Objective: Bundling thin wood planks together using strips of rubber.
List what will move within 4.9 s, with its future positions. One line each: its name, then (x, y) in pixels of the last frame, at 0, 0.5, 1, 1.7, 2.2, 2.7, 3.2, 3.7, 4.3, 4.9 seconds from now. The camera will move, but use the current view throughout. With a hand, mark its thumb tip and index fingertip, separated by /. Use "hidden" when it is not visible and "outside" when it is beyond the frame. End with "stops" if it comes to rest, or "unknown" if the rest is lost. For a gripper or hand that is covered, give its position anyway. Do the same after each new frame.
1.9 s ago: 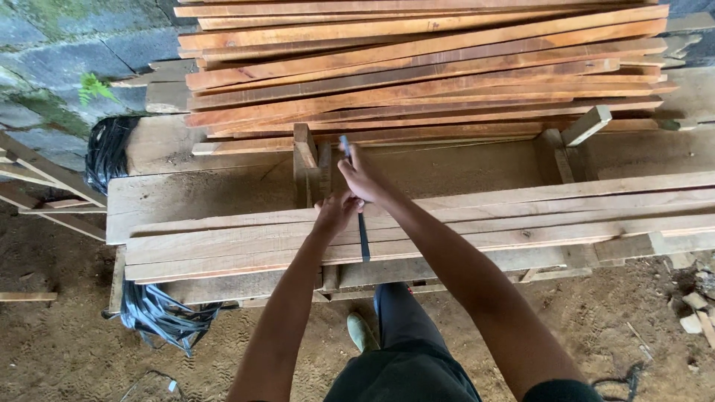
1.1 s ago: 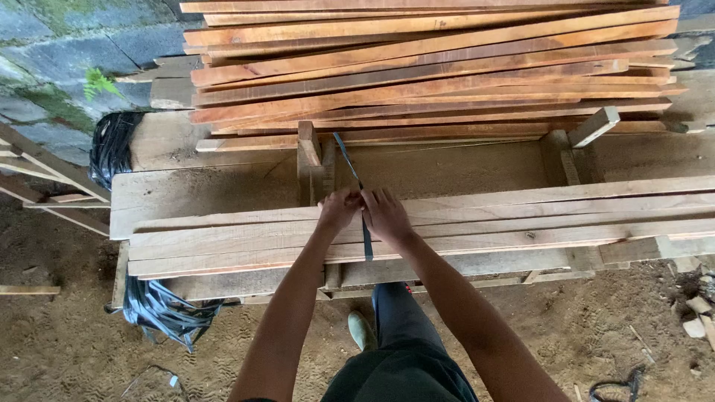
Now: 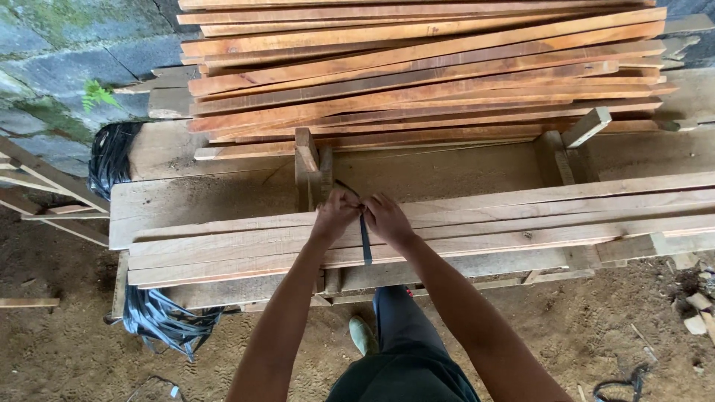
black rubber strip: (364, 230) (363, 233) (364, 230) (364, 236) (366, 241) (369, 237) (365, 233) (361, 217) stops
left hand: (364, 213)/(349, 202) (358, 209)/(346, 203) (354, 210)/(344, 200) (363, 215)/(358, 209) (361, 207)/(355, 209) (363, 216)/(358, 217) (366, 213)/(357, 213) (362, 208)/(362, 210) (356, 210)/(355, 209) (360, 213)/(359, 219)
right hand: (366, 208)/(364, 207) (360, 207)/(367, 211) (360, 206)/(370, 210) (361, 205)/(361, 212) (363, 203)/(364, 209) (368, 196)/(373, 195) (363, 194)/(367, 188) (357, 175)/(353, 184) (357, 165)/(356, 177) (358, 169)/(360, 179)

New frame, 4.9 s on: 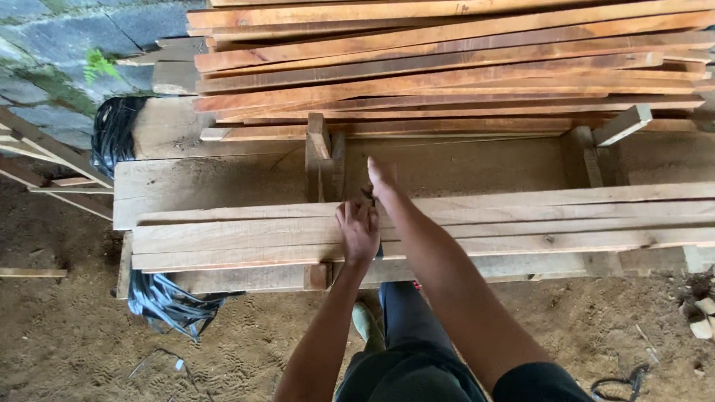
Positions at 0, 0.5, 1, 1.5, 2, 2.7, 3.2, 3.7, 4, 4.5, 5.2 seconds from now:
bundle of pale thin wood planks: (463, 227) (463, 227) (463, 227) (463, 227) (458, 227) (463, 221) (467, 217) (470, 213) (468, 211) (455, 218) (460, 217)
left hand: (373, 210)/(371, 216) (377, 209)/(373, 212) (373, 208)/(371, 217) (370, 209)/(370, 216) (369, 219)/(359, 200) (383, 226)/(362, 199) (388, 251)/(366, 220) (387, 273)/(370, 232) (388, 276)/(372, 234) (303, 259)/(313, 239) (236, 259)/(223, 231)
right hand: (370, 160)/(371, 171) (370, 169)/(369, 177) (367, 163)/(369, 170) (370, 160)/(369, 172) (397, 208)/(404, 200) (397, 203)/(409, 195) (406, 240)/(419, 208) (397, 267)/(424, 227) (386, 263)/(419, 229) (346, 255)/(377, 230) (288, 245)/(303, 237)

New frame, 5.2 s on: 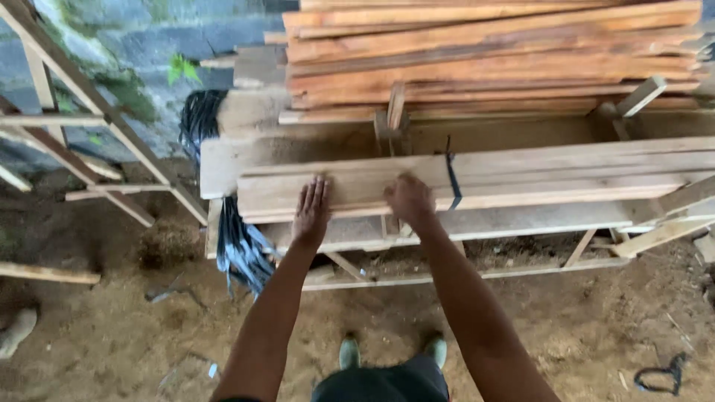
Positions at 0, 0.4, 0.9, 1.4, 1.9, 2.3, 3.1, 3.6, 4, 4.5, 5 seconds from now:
black rubber strip: hidden hidden hidden (285, 225) (401, 234) (454, 226) (543, 219) (548, 206) (547, 161) (545, 127) (574, 116)
left hand: (327, 217)/(328, 182) (331, 207)/(326, 188) (270, 225)/(268, 221) (297, 230)/(304, 224) (415, 251)/(419, 247) (461, 225)/(465, 241) (527, 220)/(532, 224) (532, 202)/(537, 205) (486, 152)/(494, 157) (469, 118)/(475, 121) (504, 106)/(507, 110)
right hand: (387, 191)/(397, 188) (393, 184)/(399, 183) (396, 180)/(402, 180) (395, 177)/(399, 181) (404, 226)/(402, 238) (471, 233)/(457, 228) (561, 224)/(551, 223) (568, 211)/(555, 212) (609, 172)/(604, 175) (630, 138)/(623, 139) (656, 119)/(650, 113)

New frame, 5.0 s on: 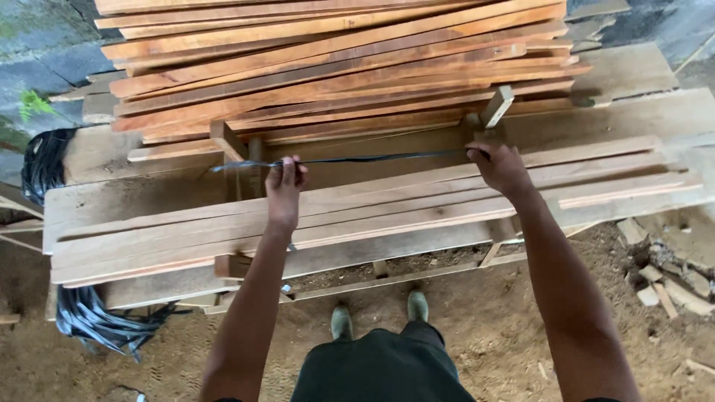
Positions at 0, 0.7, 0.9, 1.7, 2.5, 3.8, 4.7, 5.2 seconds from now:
black rubber strip: (374, 157) (424, 167) (451, 164) (497, 136) (463, 156) (457, 230) (484, 192) (482, 187)
left hand: (287, 158)/(298, 158) (412, 167)/(413, 168) (412, 162)/(411, 166) (424, 198)/(428, 184) (416, 231)/(412, 220) (452, 255)/(447, 253) (468, 265)/(464, 265) (496, 267)/(491, 270)
right hand: (467, 152)/(463, 144) (430, 170)/(427, 152) (456, 167)/(449, 159) (483, 138)/(479, 134) (464, 153)/(450, 153) (484, 156)/(487, 157) (490, 217)/(488, 198) (477, 211)/(469, 203)

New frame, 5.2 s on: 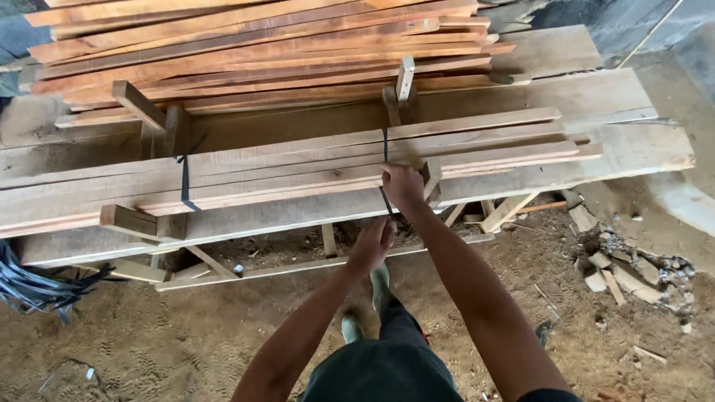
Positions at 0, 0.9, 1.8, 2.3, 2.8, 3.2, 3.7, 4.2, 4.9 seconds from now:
black rubber strip: (385, 151) (374, 158) (376, 147) (374, 155) (370, 160) (370, 155) stops
left hand: (394, 226)/(394, 231) (360, 110)/(367, 126) (375, 136)/(365, 135) (376, 139)/(367, 146) (370, 144)/(366, 148) (373, 134)/(371, 131) (370, 136)/(367, 134) (371, 134)/(368, 133) (374, 133)/(365, 143)
right hand: (385, 176)/(380, 169) (379, 152)/(379, 151) (372, 116)/(384, 129) (375, 112)/(381, 123) (378, 118)/(382, 133) (375, 119)/(375, 126) (376, 128)/(377, 126) (379, 131)/(373, 125) (376, 125)/(376, 123)

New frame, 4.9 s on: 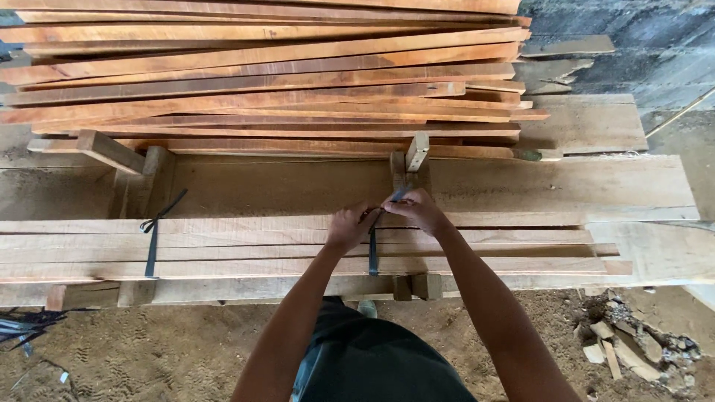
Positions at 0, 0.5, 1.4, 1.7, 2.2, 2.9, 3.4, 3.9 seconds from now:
left hand: (380, 212)/(369, 219) (382, 224)/(376, 211) (378, 212)/(377, 205) (379, 215)/(375, 207) (381, 211)/(364, 219) (373, 207)/(372, 203) (374, 201)/(369, 207) (369, 202)/(371, 196)
right hand: (383, 210)/(384, 206) (384, 212)/(386, 203) (386, 207)/(387, 199) (386, 206)/(387, 198) (386, 203)/(387, 195) (389, 194)/(387, 195) (383, 199)/(383, 192) (389, 189)/(387, 192)

